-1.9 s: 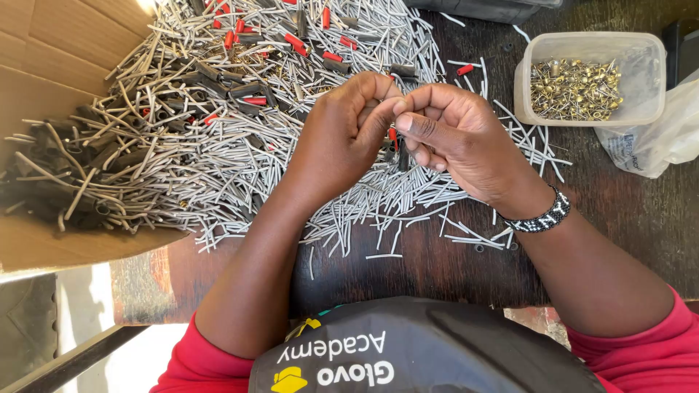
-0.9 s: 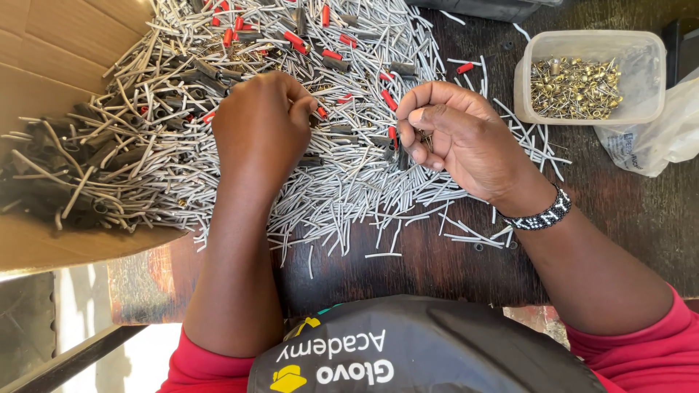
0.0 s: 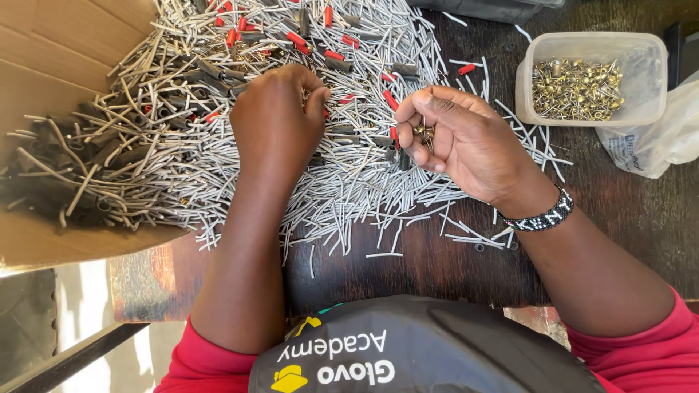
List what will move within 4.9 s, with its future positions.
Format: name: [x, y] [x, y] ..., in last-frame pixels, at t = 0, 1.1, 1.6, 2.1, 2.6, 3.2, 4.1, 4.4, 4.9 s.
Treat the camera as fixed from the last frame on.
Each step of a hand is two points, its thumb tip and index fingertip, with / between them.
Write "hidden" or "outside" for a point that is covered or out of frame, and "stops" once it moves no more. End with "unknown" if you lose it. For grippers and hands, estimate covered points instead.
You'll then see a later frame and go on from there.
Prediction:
a few brass pins: [305, 98] hidden [316, 84] [343, 95] [374, 108] [283, 111] [292, 89] [365, 108] hidden
left hand: [321, 93]/[318, 97] [313, 100]/[321, 101] [336, 85]/[341, 83] [322, 111]/[333, 109] [396, 111]/[400, 113] [304, 125]/[302, 121] [305, 88]/[311, 100] [379, 116]/[383, 117] [383, 105]/[385, 116]
right hand: [420, 98]/[402, 117] [419, 100]/[403, 118] [418, 97]/[395, 121] [417, 101]/[398, 121] [419, 96]/[388, 115] [408, 110]/[393, 127] stops

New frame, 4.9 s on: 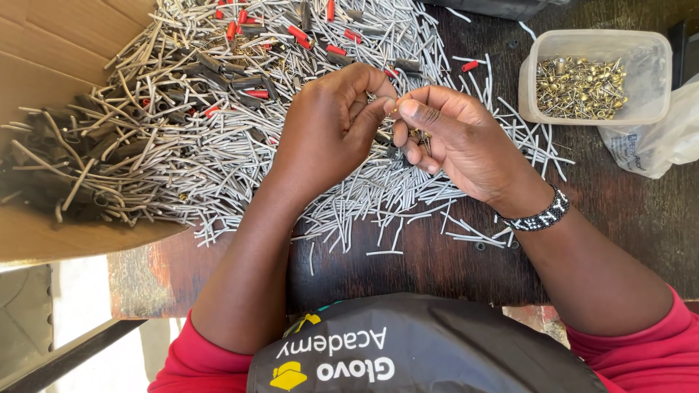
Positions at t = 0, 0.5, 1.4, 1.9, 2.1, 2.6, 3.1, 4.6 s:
left hand: [387, 101]/[389, 111] [269, 62]/[277, 65] [296, 82]/[300, 83] [320, 73]/[324, 76] [299, 80]/[305, 77] [323, 75]/[330, 78] [288, 63]/[297, 67] [296, 104]/[280, 114]
right hand: [408, 106]/[395, 112] [413, 107]/[402, 123] [409, 112]/[402, 125] [407, 109]/[399, 123] [407, 112]/[400, 125] [410, 109]/[401, 125] [413, 101]/[393, 122] [409, 107]/[392, 124]

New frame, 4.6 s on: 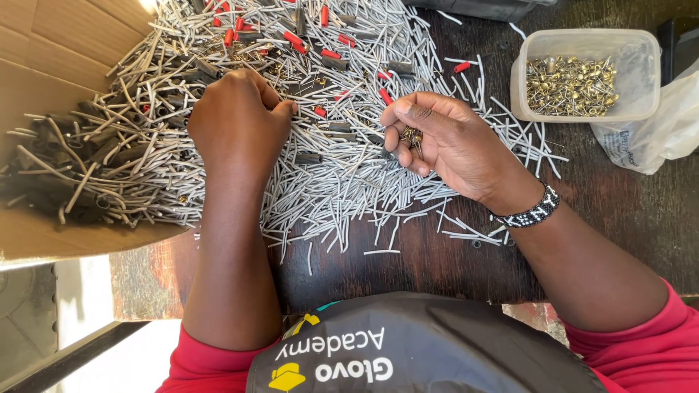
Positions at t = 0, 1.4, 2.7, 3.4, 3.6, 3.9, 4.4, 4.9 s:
a few brass pins: hidden [358, 103] [297, 85] [326, 84] [336, 84] [335, 86] hidden hidden
left hand: [292, 106]/[276, 116] [377, 107]/[382, 114] [313, 91]/[312, 82] [307, 86]/[314, 84] [357, 86]/[358, 91] [360, 88]/[362, 89] [308, 98]/[314, 100] [311, 99]/[311, 105]

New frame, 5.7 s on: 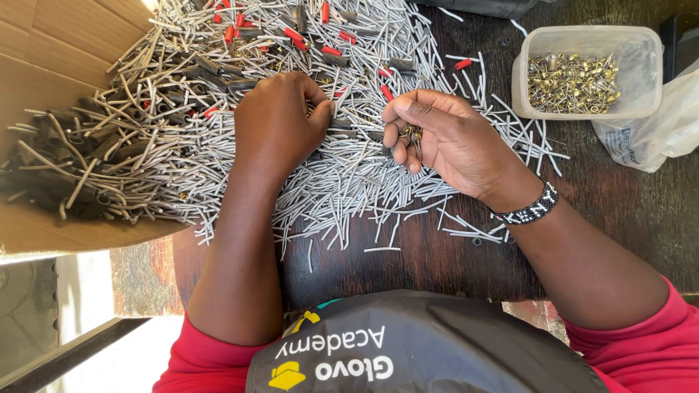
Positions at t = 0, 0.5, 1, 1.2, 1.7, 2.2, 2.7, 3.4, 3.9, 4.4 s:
left hand: [327, 106]/[318, 109] [327, 109]/[318, 113] [325, 105]/[318, 112] [318, 113]/[320, 117] [323, 109]/[323, 110] [321, 111]/[328, 109] [334, 107]/[328, 111] [338, 107]/[332, 109] [339, 80]/[332, 86] [348, 49]/[348, 56]

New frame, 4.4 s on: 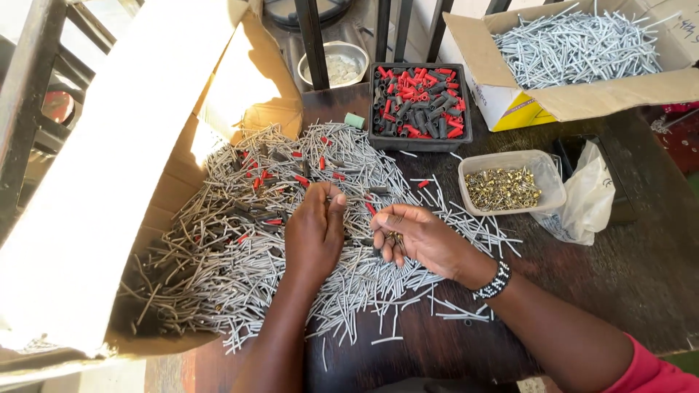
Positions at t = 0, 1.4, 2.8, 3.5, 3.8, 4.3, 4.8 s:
small bunch of grey wire pieces: hidden hidden hidden hidden [381, 210] [395, 222] [400, 222]
left hand: [338, 195]/[339, 198] [354, 207]/[348, 214] [334, 205]/[336, 203] [320, 201]/[328, 200] [331, 199]/[343, 204] [371, 209]/[380, 219] [354, 203]/[354, 215]
right hand: [380, 216]/[369, 226] [518, 153]/[509, 155] [378, 225]/[389, 198] [378, 217]/[382, 218] [388, 204]/[383, 204] [394, 207]/[388, 209] [402, 196]/[393, 210]

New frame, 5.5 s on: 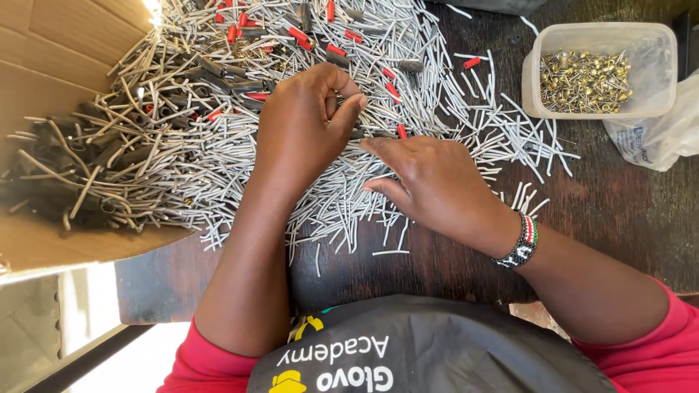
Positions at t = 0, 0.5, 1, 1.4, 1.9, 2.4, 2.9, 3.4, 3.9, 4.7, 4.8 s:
small bunch of grey wire pieces: [409, 145] [385, 165] [416, 138] [442, 119] [474, 101] outside outside hidden hidden hidden hidden
a few brass pins: hidden [339, 93] [327, 110] [331, 103] [335, 96] hidden hidden hidden [348, 99] [341, 109] [340, 110]
left hand: [361, 101]/[352, 107] [362, 96]/[355, 102] [363, 88]/[353, 98] [351, 78]/[345, 88] [361, 92]/[352, 86] [371, 100]/[363, 95] [366, 98]/[360, 100] [367, 101]/[362, 102] [387, 105]/[361, 101] [363, 105]/[354, 100] [361, 105]/[351, 100]
right hand: [363, 189]/[366, 144] [400, 163]/[382, 156] [393, 134]/[395, 135] [407, 116]/[407, 115] [437, 94]/[425, 94] outside outside outside [454, 109]/[446, 102] [367, 196]/[362, 142] [363, 223]/[350, 147]

